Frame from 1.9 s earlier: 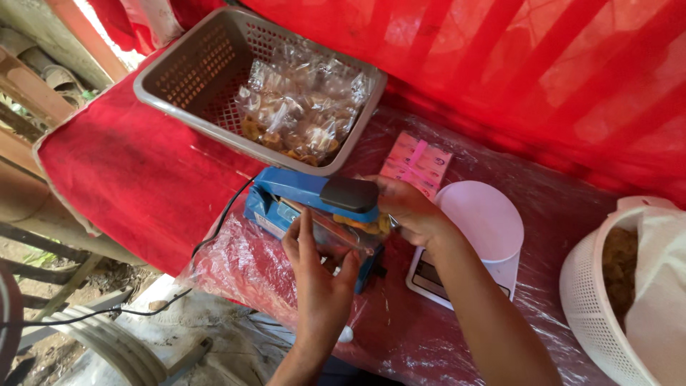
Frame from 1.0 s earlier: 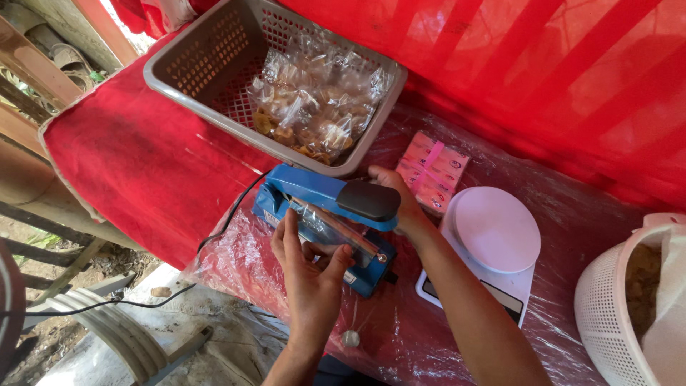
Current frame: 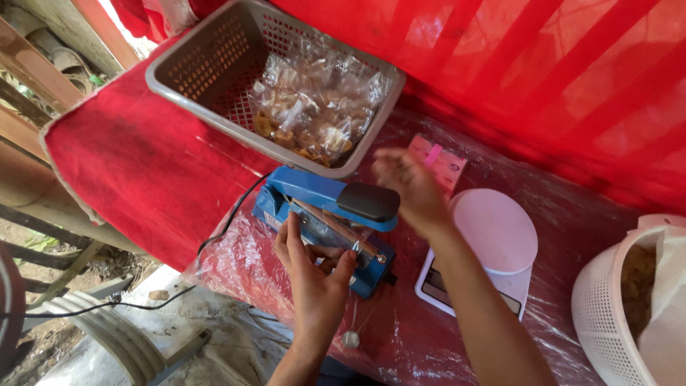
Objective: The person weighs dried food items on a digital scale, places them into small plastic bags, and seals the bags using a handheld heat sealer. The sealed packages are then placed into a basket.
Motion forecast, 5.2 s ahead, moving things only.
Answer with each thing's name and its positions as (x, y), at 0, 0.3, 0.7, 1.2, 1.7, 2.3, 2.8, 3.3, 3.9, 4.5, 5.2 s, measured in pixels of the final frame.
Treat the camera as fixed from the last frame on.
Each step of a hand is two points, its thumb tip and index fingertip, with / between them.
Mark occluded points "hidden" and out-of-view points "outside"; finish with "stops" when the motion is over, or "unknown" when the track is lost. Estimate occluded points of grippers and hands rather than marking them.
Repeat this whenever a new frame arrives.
clear plastic bag filled with dried chips: (334, 226) (336, 227) (324, 231) (328, 231) (327, 231) (352, 196) stops
right hand: (380, 166)/(377, 155) (428, 154)/(412, 139) (296, 194)/(288, 156) (338, 217)/(314, 190) (344, 223)/(321, 200) (356, 234)/(321, 205) stops

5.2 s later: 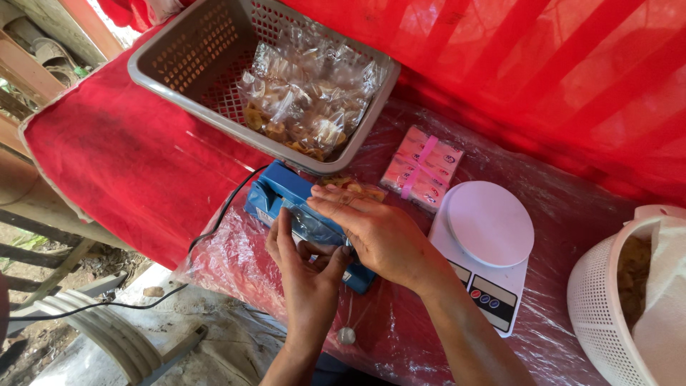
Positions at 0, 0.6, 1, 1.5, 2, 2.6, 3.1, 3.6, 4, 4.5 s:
clear plastic bag filled with dried chips: (349, 190) (330, 224) (335, 222) (340, 222) (351, 226) (354, 234) (347, 231) (345, 231) (341, 228) (333, 231)
left hand: (344, 251)/(285, 209) (343, 249)/(284, 207) (338, 247)/(310, 212) (298, 238)/(286, 219) (344, 221)/(305, 222) (336, 247)/(335, 234) (329, 240)/(317, 216) (320, 236)/(308, 214) (328, 241)/(310, 217) (329, 243)/(304, 213)
right hand: (348, 231)/(314, 201) (376, 152)/(362, 139) (356, 199)/(353, 186) (360, 202)/(349, 182) (372, 214)/(361, 190) (364, 194)/(351, 196) (355, 193)/(347, 185) (354, 188)/(344, 175) (355, 191)/(347, 173) (390, 140)/(382, 119)

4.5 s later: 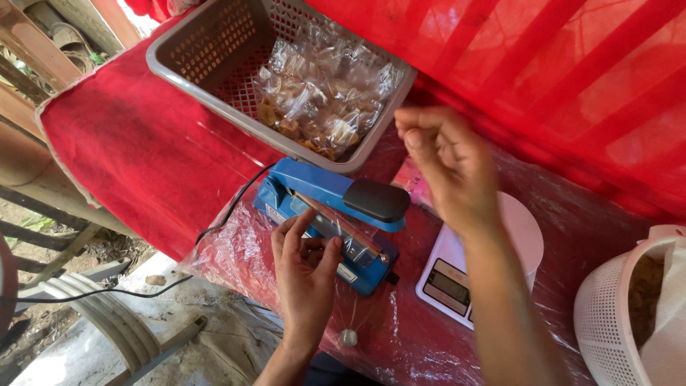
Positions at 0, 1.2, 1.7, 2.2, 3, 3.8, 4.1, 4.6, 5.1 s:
right hand: (408, 140)/(402, 119) (351, 223)/(323, 196) (356, 231)/(327, 200) (360, 233)/(328, 200) (361, 232)/(329, 201) (360, 231)/(330, 200) (361, 232)/(329, 201) (360, 228)/(329, 199) (419, 163)/(397, 142)

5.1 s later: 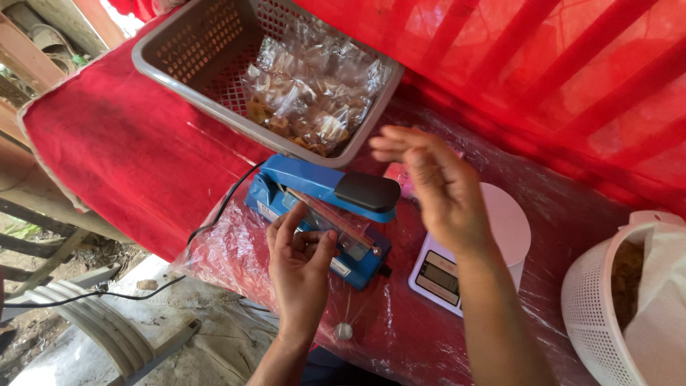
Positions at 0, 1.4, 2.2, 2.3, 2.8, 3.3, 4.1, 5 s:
clear plastic bag filled with dried chips: (330, 221) (575, 213) (522, 129) (478, 89) (325, 25) outside outside (304, 41)
left hand: (332, 234)/(304, 203) (538, 214)/(538, 208) (483, 224)/(450, 183) (476, 239)/(453, 202) (433, 209)/(434, 199) (402, 200)/(433, 199) (402, 199)/(406, 177) (422, 223)/(423, 202)
right hand: (409, 157)/(387, 137) (548, 220)/(544, 207) (538, 134)/(530, 134) (499, 98)/(491, 98) (347, 26)/(343, 31) outside/(281, 1) outside (432, 175)/(428, 160)

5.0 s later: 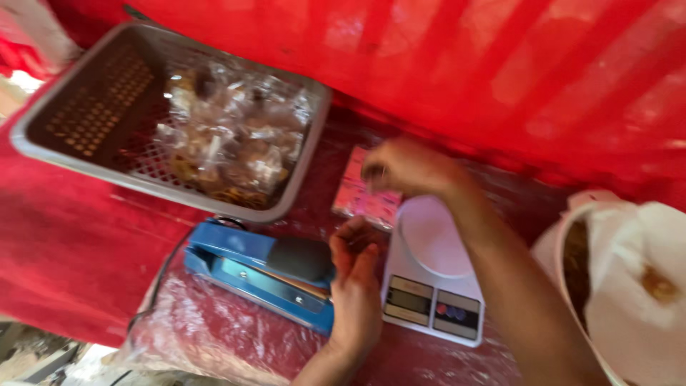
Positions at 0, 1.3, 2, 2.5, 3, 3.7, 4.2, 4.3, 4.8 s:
empty clear plastic bag: hidden hidden (486, 218) (480, 240) (471, 246) (485, 242) (483, 271) (486, 282) (482, 302)
left hand: (369, 249)/(365, 225) (390, 245)/(379, 211) (413, 244)/(437, 225) (440, 247)/(449, 247) (437, 233)/(432, 255) (458, 240)/(466, 237) (484, 268)/(478, 268) (484, 267)/(478, 266) (489, 270)/(480, 272)
right hand: (371, 192)/(365, 177) (374, 213)/(379, 206) (538, 226)/(521, 237) (520, 251)/(508, 249) (511, 255)/(499, 254) (516, 269)/(501, 267) (507, 264)/(519, 243) (503, 261)/(515, 261) (521, 290)/(520, 252)

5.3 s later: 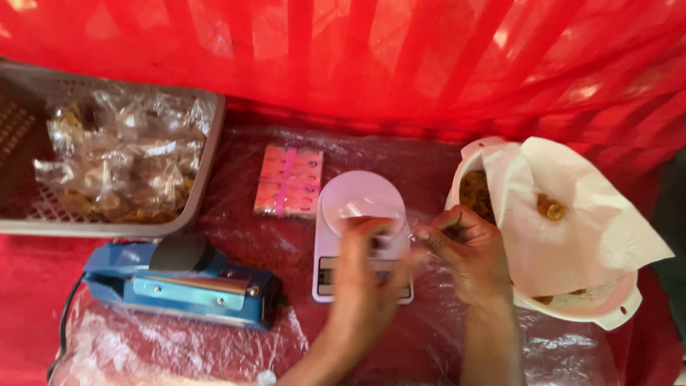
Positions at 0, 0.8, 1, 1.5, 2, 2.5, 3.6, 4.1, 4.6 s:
empty clear plastic bag: (388, 234) (407, 226) (408, 249) (420, 244) (428, 259) (444, 259) (432, 214) stops
left hand: (424, 256)/(389, 219) (434, 263)/(416, 238) (411, 248)/(403, 241) (416, 264)/(420, 239) (424, 312)/(419, 224) (424, 274)/(441, 221) (398, 203)/(419, 214) stops
right hand: (426, 233)/(434, 234) (429, 255)/(425, 242) (424, 255)/(429, 252) (416, 253)/(422, 220) (429, 241)/(436, 234) (458, 245)/(460, 222) (488, 170)/(471, 174) (476, 201)/(472, 184) (472, 215)/(474, 201)

